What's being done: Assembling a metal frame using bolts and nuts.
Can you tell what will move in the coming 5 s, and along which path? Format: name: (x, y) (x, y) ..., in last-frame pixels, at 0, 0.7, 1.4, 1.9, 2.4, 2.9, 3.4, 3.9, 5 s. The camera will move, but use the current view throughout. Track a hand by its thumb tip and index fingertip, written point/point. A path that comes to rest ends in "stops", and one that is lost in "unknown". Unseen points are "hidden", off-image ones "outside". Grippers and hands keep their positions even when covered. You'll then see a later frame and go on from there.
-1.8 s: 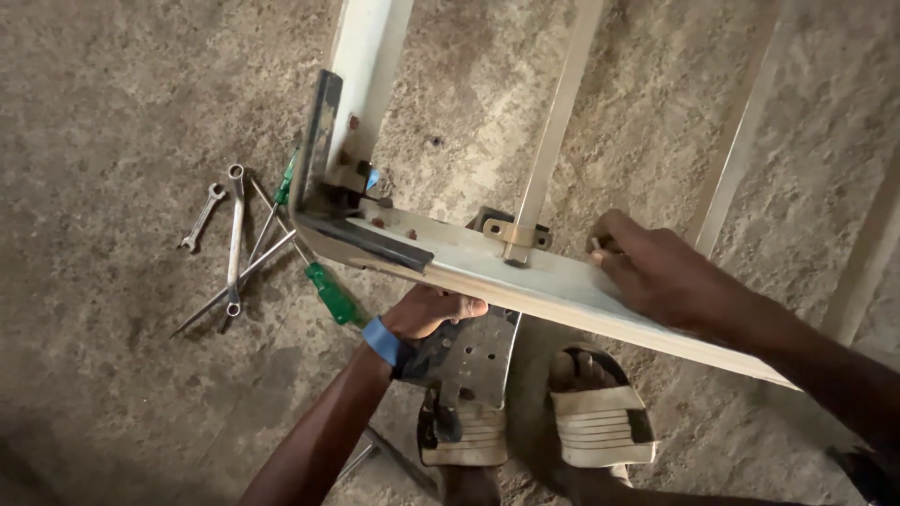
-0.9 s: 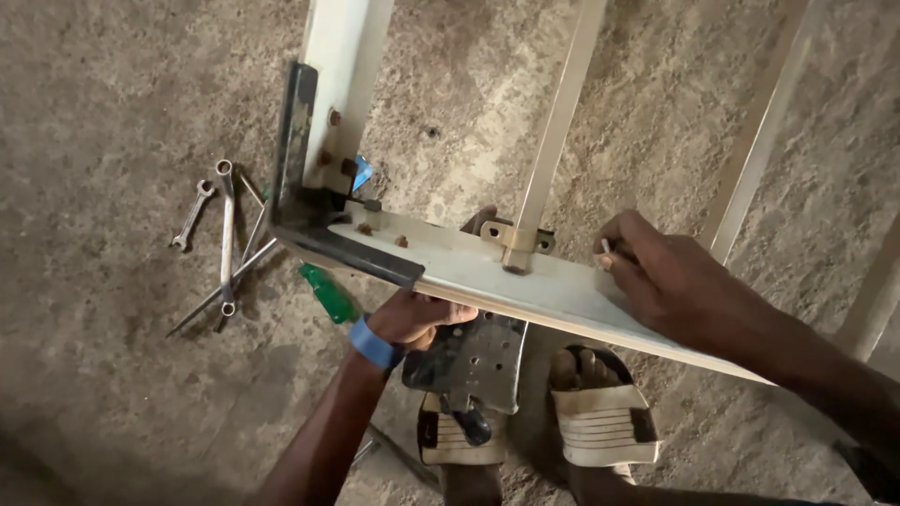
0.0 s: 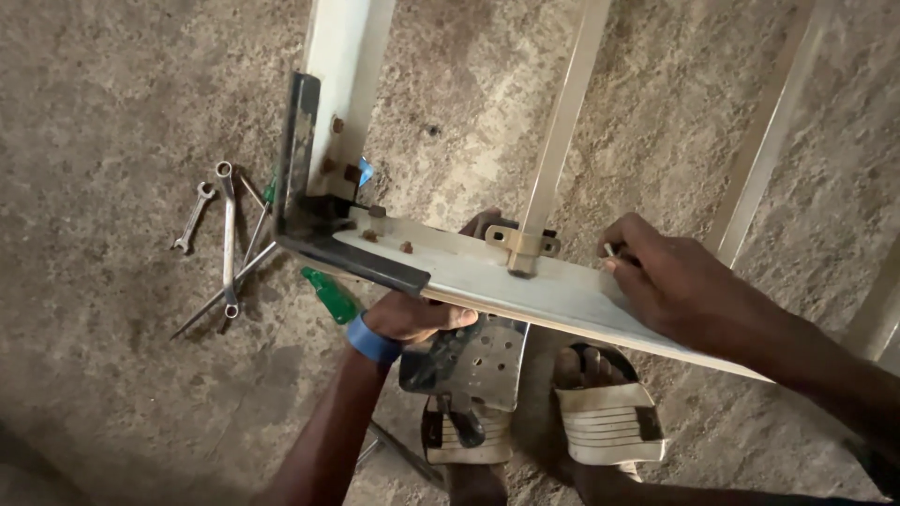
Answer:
small silver bolt: (610, 252) (607, 253) (608, 253) (560, 228) hidden hidden hidden hidden (559, 244)
left hand: (475, 319)/(487, 218) (473, 320)/(488, 232) (478, 320)/(491, 227) (481, 314)/(486, 261) (478, 316)/(486, 262) (478, 316)/(484, 262) (480, 315)/(484, 261) stops
right hand: (600, 274)/(606, 257) (600, 276)/(604, 261) (598, 279)/(604, 260) (580, 226)/(562, 222) (568, 232)/(562, 234) (557, 231)/(563, 237) (562, 226)/(567, 234) (571, 229)/(576, 240) (571, 248)/(557, 235)

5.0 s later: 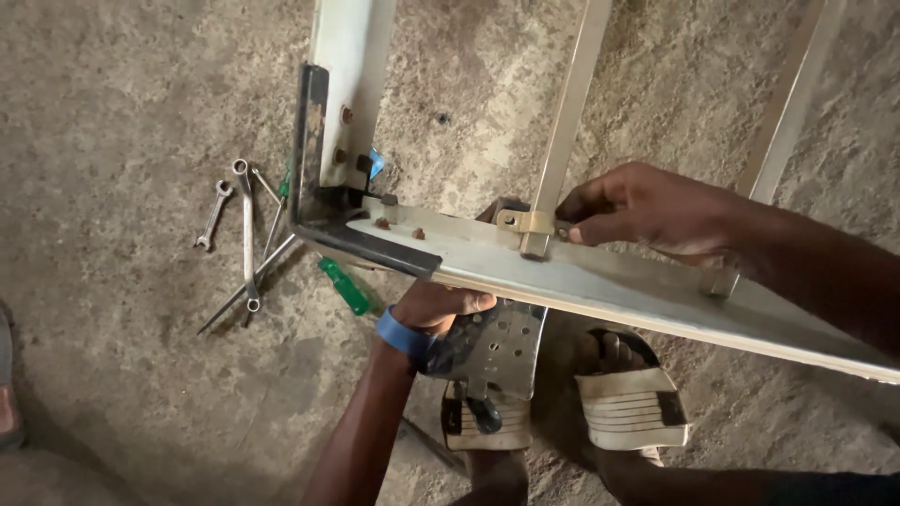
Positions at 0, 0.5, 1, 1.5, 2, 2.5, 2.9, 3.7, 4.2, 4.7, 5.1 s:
white metal rack frame: (562, 281) (568, 276) (574, 270) (572, 270) (572, 267) (582, 268) stops
black perforated mounting bracket: (492, 346) (507, 332) stops
small silver bolt: (561, 233) (570, 228) (575, 223) (573, 220) (571, 216) hidden hidden hidden hidden hidden hidden
small dark nut: (442, 118) (442, 118) (420, 141) (403, 159) hidden hidden hidden hidden hidden hidden hidden
left hand: (489, 301)/(492, 247) (457, 270)/(463, 229) (462, 95)/(456, 79) (396, 180)/(392, 168) (412, 383)/(392, 358) (589, 216)/(583, 212) (579, 204)/(569, 214) (594, 203)/(579, 207) (618, 158)/(601, 187) (596, 193)/(587, 182) (576, 199)/(577, 187)
right hand: (572, 236)/(560, 224) (579, 233)/(563, 221) (589, 230)/(567, 214) (582, 227)/(563, 201) (581, 226)/(563, 209) (583, 215)/(566, 216) (585, 212)/(565, 206) (591, 214)/(563, 207) stops

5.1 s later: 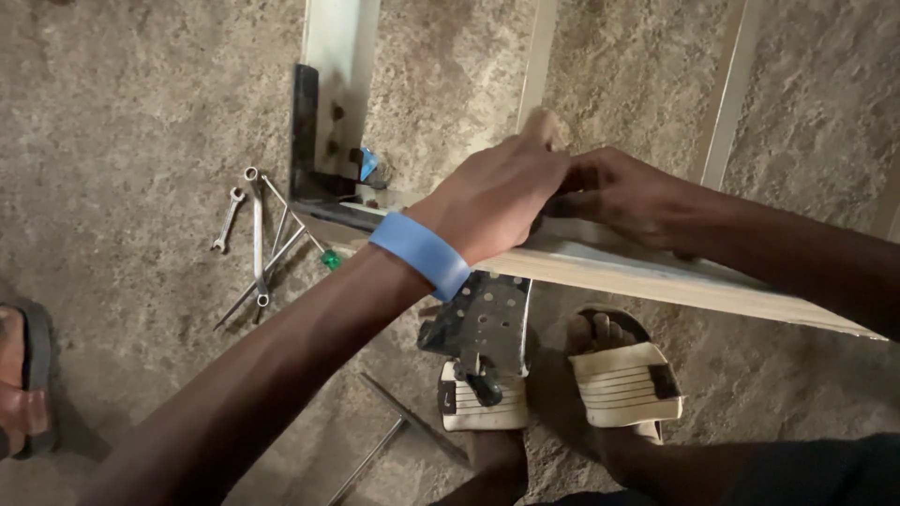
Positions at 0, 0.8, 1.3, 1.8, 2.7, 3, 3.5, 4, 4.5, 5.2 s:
left hand: (529, 192)/(530, 181) (523, 198)/(525, 188) (525, 191)/(531, 186) (528, 198)/(532, 184) (524, 199)/(530, 191) (530, 195)/(533, 193) (535, 197)/(543, 178) (532, 194)/(542, 164) (545, 191)/(544, 184) (555, 192)/(558, 183)
right hand: (551, 205)/(532, 203) (549, 206)/(529, 203) (557, 192)/(540, 196) (558, 197)/(542, 204) (559, 196)/(541, 201) (557, 192)/(540, 201) (559, 188)/(543, 199) (561, 190)/(543, 197) (558, 193)/(544, 197) (564, 185)/(552, 196)

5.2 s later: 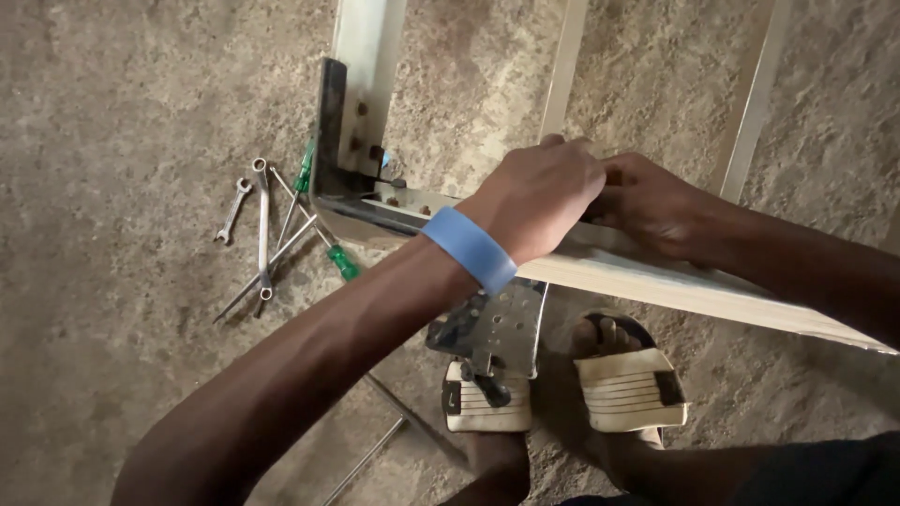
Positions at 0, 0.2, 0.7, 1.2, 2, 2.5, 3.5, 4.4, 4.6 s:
left hand: (568, 198)/(571, 189) (572, 195)/(570, 189) (572, 196)/(570, 191) (570, 202)/(571, 191) (443, 321)/(426, 279) (459, 273)/(484, 227) (498, 275)/(513, 250) stops
right hand: (575, 191)/(561, 201) (580, 191)/(562, 196) (581, 190)/(566, 196) (581, 192)/(564, 200) (580, 204)/(560, 207) (581, 206)/(557, 202) (563, 228)/(569, 211) (555, 236)/(554, 202) (555, 230)/(554, 219)

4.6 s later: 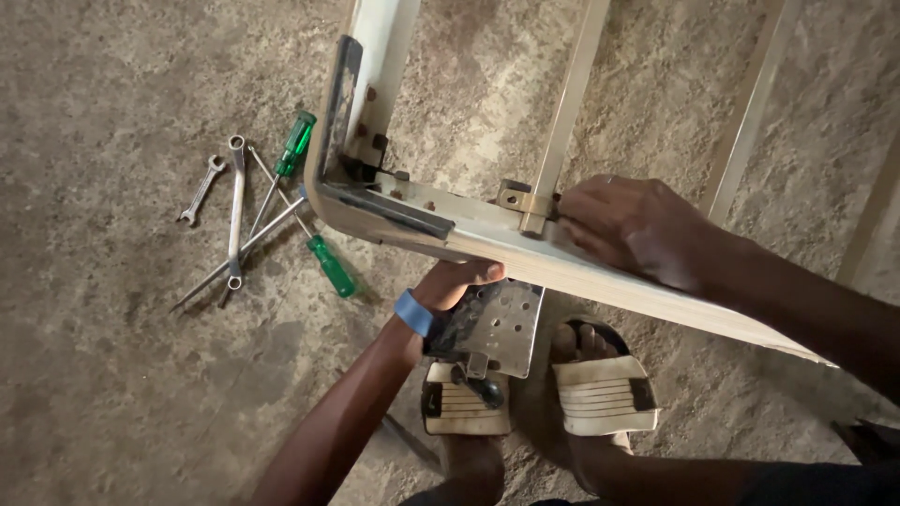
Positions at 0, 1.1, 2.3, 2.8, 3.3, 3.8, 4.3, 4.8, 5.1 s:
small silver bolt: hidden hidden hidden hidden (457, 348) (466, 358) (479, 351) stops
left hand: (493, 272)/(501, 256) (495, 271)/(506, 244) (504, 268)/(516, 240) (379, 243)/(364, 225) (445, 352)/(450, 327) (455, 355)/(454, 349) (461, 355)/(463, 352) stops
right hand: (565, 233)/(560, 222) (559, 230)/(570, 220) (572, 221)/(572, 209) (631, 173)/(653, 188) (500, 364)/(471, 329) (485, 378)/(468, 351) (491, 360)/(487, 337) stops

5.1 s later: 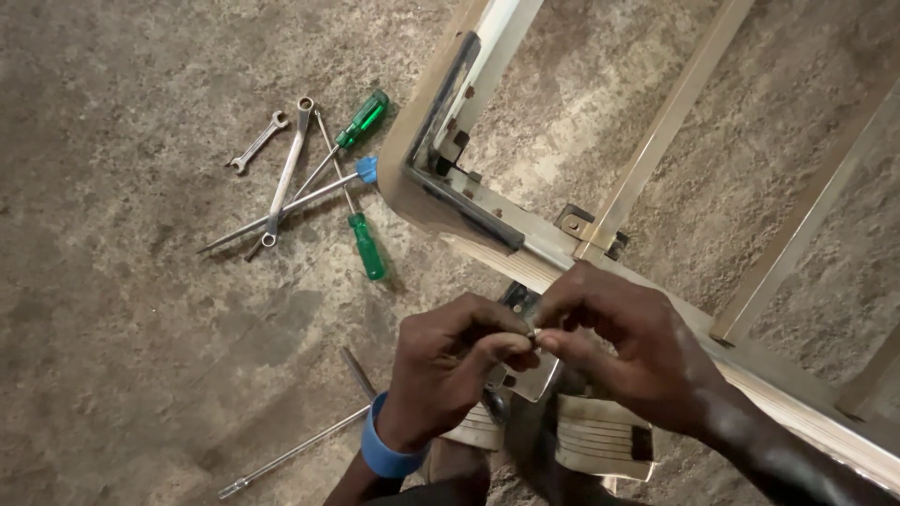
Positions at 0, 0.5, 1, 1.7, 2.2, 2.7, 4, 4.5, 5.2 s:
black perforated mounting bracket: (523, 333) (523, 333) (523, 333) (523, 333) (523, 333) (523, 333) (523, 333) (505, 329) (503, 322)
small silver bolt: (536, 335) (538, 332) (542, 336) (540, 339) (562, 268) (580, 212) (551, 213) (563, 196) (555, 199)
small dark nut: (529, 339) (531, 336) (535, 338) (534, 340) (491, 294) hidden hidden hidden hidden
left hand: (514, 332)/(519, 331) (520, 335)/(520, 333) (523, 337)/(522, 334) (524, 335)/(523, 330) (494, 297)/(494, 292) (525, 222)/(540, 213) (522, 216)/(551, 210) (513, 228)/(534, 211) (540, 202)/(558, 187)
right hand: (544, 353)/(538, 329) (545, 356)/(533, 335) (549, 356)/(540, 334) (550, 349)/(543, 326) (624, 254)/(610, 257) (592, 231)/(588, 218) (563, 229)/(565, 219) (574, 203)/(571, 195) (570, 208)/(569, 198)

